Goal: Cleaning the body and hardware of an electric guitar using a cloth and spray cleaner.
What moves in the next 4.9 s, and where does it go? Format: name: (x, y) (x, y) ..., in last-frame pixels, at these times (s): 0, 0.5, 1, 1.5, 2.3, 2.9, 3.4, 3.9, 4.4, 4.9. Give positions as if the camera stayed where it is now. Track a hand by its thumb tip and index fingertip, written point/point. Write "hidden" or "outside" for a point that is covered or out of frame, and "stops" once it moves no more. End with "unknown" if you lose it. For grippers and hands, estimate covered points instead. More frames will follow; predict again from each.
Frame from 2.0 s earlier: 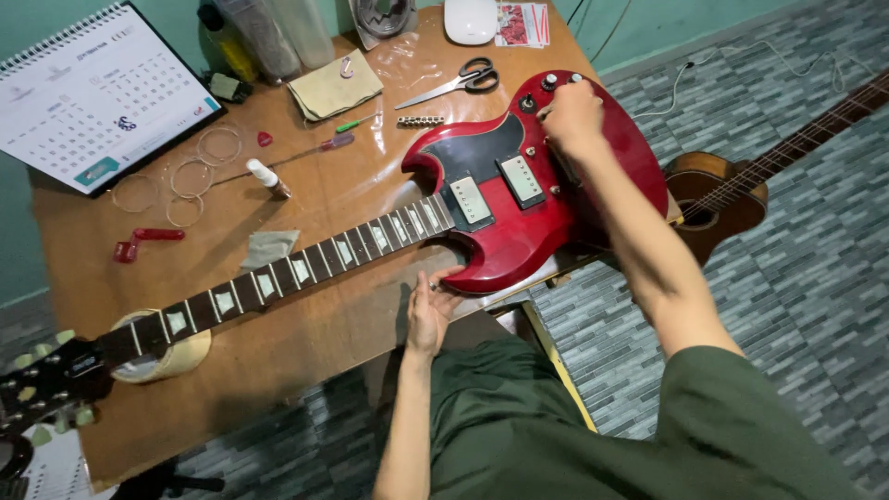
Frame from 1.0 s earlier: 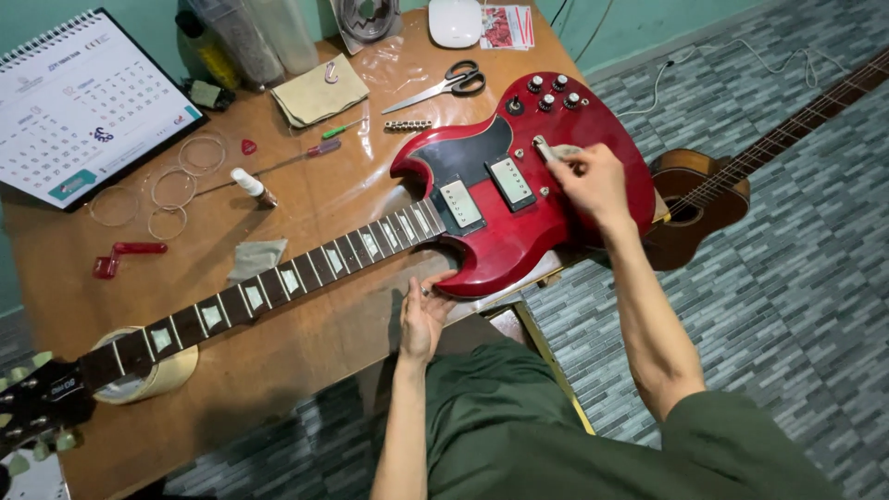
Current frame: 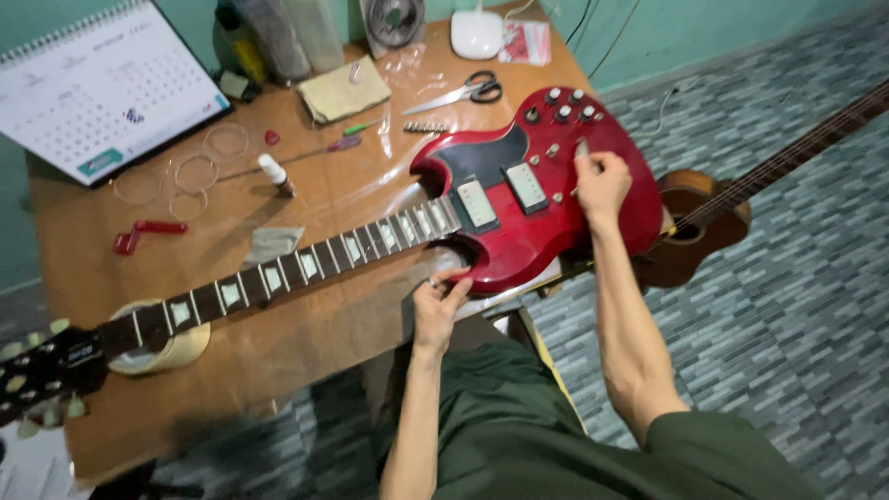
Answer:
silver metal guitar tailpiece: (583, 154) (371, 149) (384, 155) stops
crumpled brownish-grey cloth: hidden hidden (493, 95) (588, 144) (572, 138) (615, 164) (652, 160) (620, 185) (568, 224) (599, 209)
left hand: (469, 279)/(464, 269) (474, 280)/(467, 267) (469, 282)/(466, 272) (462, 275)/(467, 271) (457, 281)/(455, 284) stops
right hand: (580, 153)/(587, 159) (372, 152)/(373, 146) (514, 110)/(498, 86) (591, 157)/(579, 147) (592, 164)/(568, 147) (626, 175)/(602, 170) (654, 168)/(647, 162) (593, 213)/(593, 204) (544, 246)/(556, 224) (548, 239)/(571, 217)

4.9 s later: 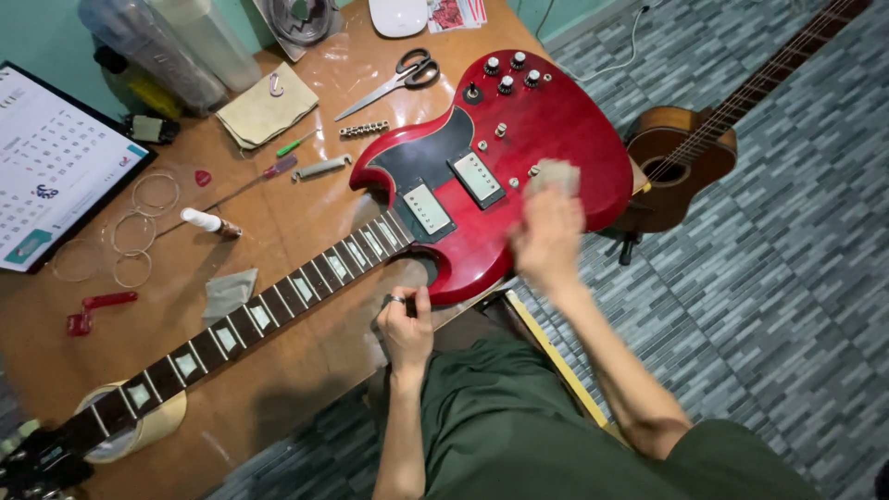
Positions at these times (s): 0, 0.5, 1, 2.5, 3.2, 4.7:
crumpled brownish-grey cloth: (556, 179) (517, 188) (498, 167) (475, 130) hidden (380, 153)
right hand: (507, 222)/(528, 193) (500, 249)/(520, 188) (521, 163)/(502, 149) (477, 148)/(468, 134) (419, 146)/(397, 141) (399, 154)/(384, 154)

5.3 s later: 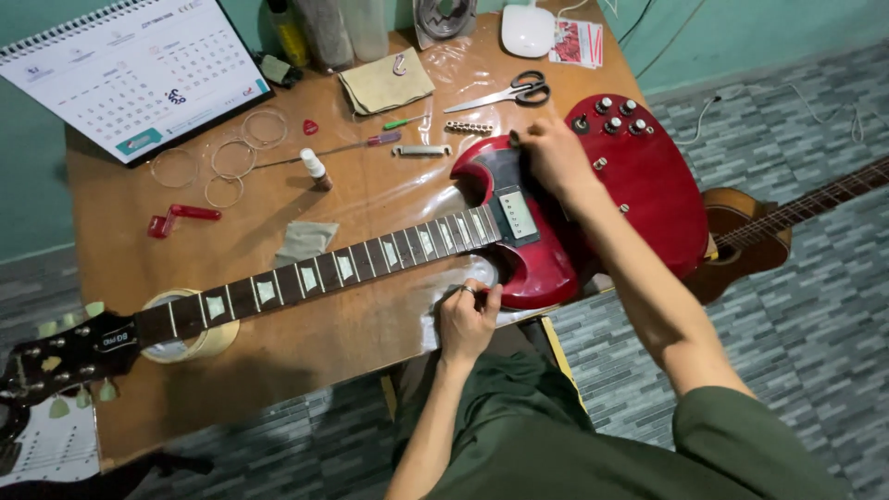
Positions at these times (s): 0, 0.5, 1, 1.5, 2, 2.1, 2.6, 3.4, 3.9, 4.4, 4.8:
crumpled brownish-grey cloth: (518, 137) (479, 191) (538, 219) (547, 232) (544, 212) (554, 253) (534, 211) (527, 198) (544, 228) (534, 236) (532, 196)
right hand: (529, 151)/(520, 148) (497, 193)/(479, 195) (550, 249)/(534, 229) (563, 256)/(550, 244) (545, 227)/(539, 227) (558, 267)/(553, 265) (548, 215)/(545, 215) (534, 211)/(527, 209) (554, 240)/(548, 231) (551, 243)/(543, 239) (549, 192)/(545, 192)

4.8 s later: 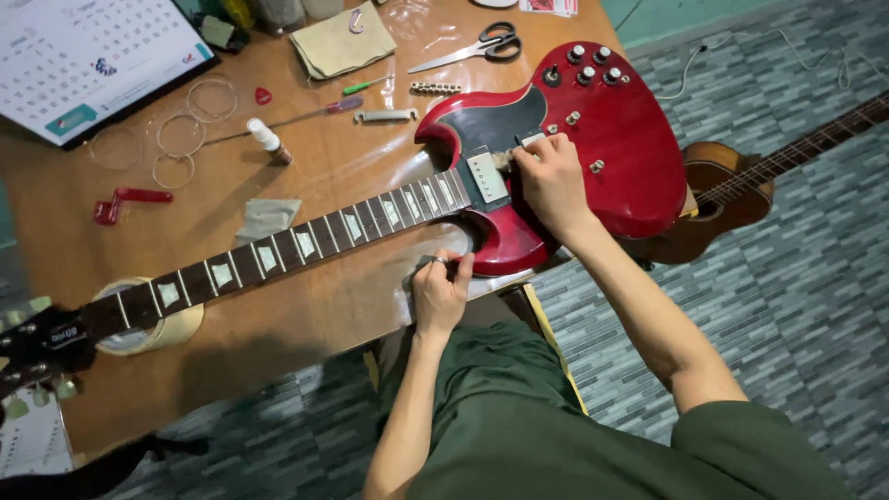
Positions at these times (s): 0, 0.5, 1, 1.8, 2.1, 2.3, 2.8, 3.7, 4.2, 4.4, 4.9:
crumpled brownish-grey cloth: (504, 160) (507, 176) (530, 229) (551, 197) (525, 219) (573, 203) (487, 266) hidden hidden hidden hidden
left hand: (468, 256)/(458, 264) (470, 257)/(459, 265) (468, 255)/(462, 263) (463, 259)/(462, 267) (464, 258)/(462, 266) (463, 258)/(462, 266) (459, 261)/(461, 268) (461, 261)/(462, 265) (457, 263)/(462, 266) (452, 261)/(466, 260) (443, 262)/(468, 263)
right hand: (522, 154)/(517, 155) (526, 178)/(517, 180) (551, 246)/(538, 239) (564, 199)/(560, 193) (537, 218)/(526, 218) (591, 206)/(582, 198) (504, 268)/(496, 259) (494, 262)/(478, 260) (540, 257)/(529, 249) (516, 286)/(516, 263) (463, 310)/(462, 272)

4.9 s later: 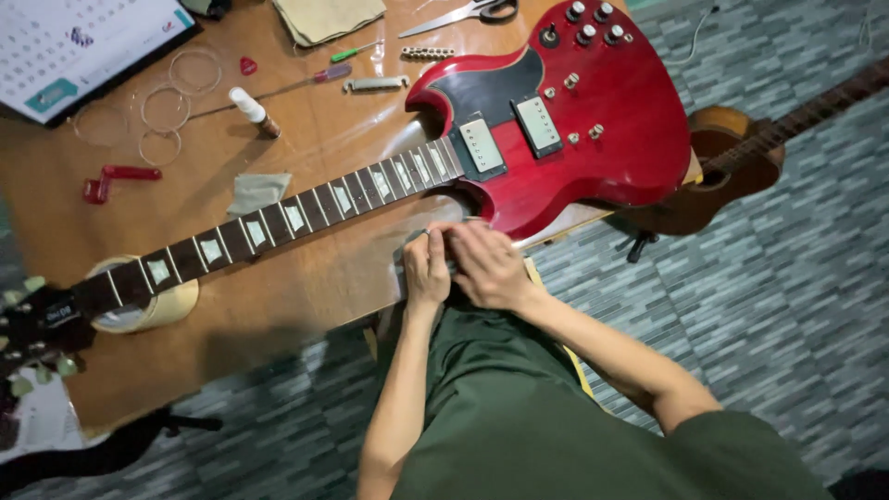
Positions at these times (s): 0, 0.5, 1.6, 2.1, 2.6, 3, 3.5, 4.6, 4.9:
crumpled brownish-grey cloth: hidden hidden (576, 159) (575, 158) (588, 54) (545, 63) (544, 48) (619, 111) (642, 93)
left hand: (430, 229)/(458, 230) (511, 210)/(480, 204) (517, 197)/(477, 216) (518, 197)/(480, 215) (519, 197)/(481, 214) (513, 192)/(481, 215) (517, 197)/(480, 210) stops
right hand: (453, 278)/(451, 240) (542, 233)/(541, 185) (574, 154)/(567, 154) (588, 165)/(576, 157) (585, 62)/(585, 51) (565, 65)/(543, 57) (556, 77)/(543, 57) (699, 78)/(698, 55) (644, 92)/(666, 60)

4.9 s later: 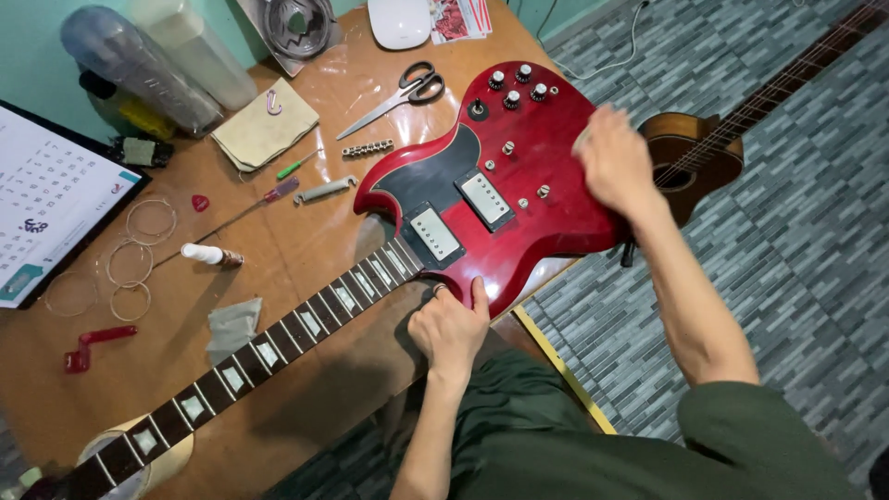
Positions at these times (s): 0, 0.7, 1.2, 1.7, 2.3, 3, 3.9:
crumpled brownish-grey cloth: (582, 142) (478, 297) (414, 323) (352, 347) stops
light grey cloth: (233, 328) (238, 319) (375, 341) (546, 188) (541, 240) (538, 224) (548, 239)
left hand: (482, 283)/(452, 303) (234, 318)/(198, 329) (369, 365)/(373, 352) (489, 316)/(475, 301) (484, 308)/(457, 289) (486, 314)/(456, 291) (480, 309)/(455, 289)
right hand: (583, 143)/(596, 111) (468, 291)/(467, 286) (377, 400)/(381, 341) (547, 225)/(553, 180) (513, 305)/(521, 243) (552, 242)/(547, 224) (527, 286)/(547, 215)

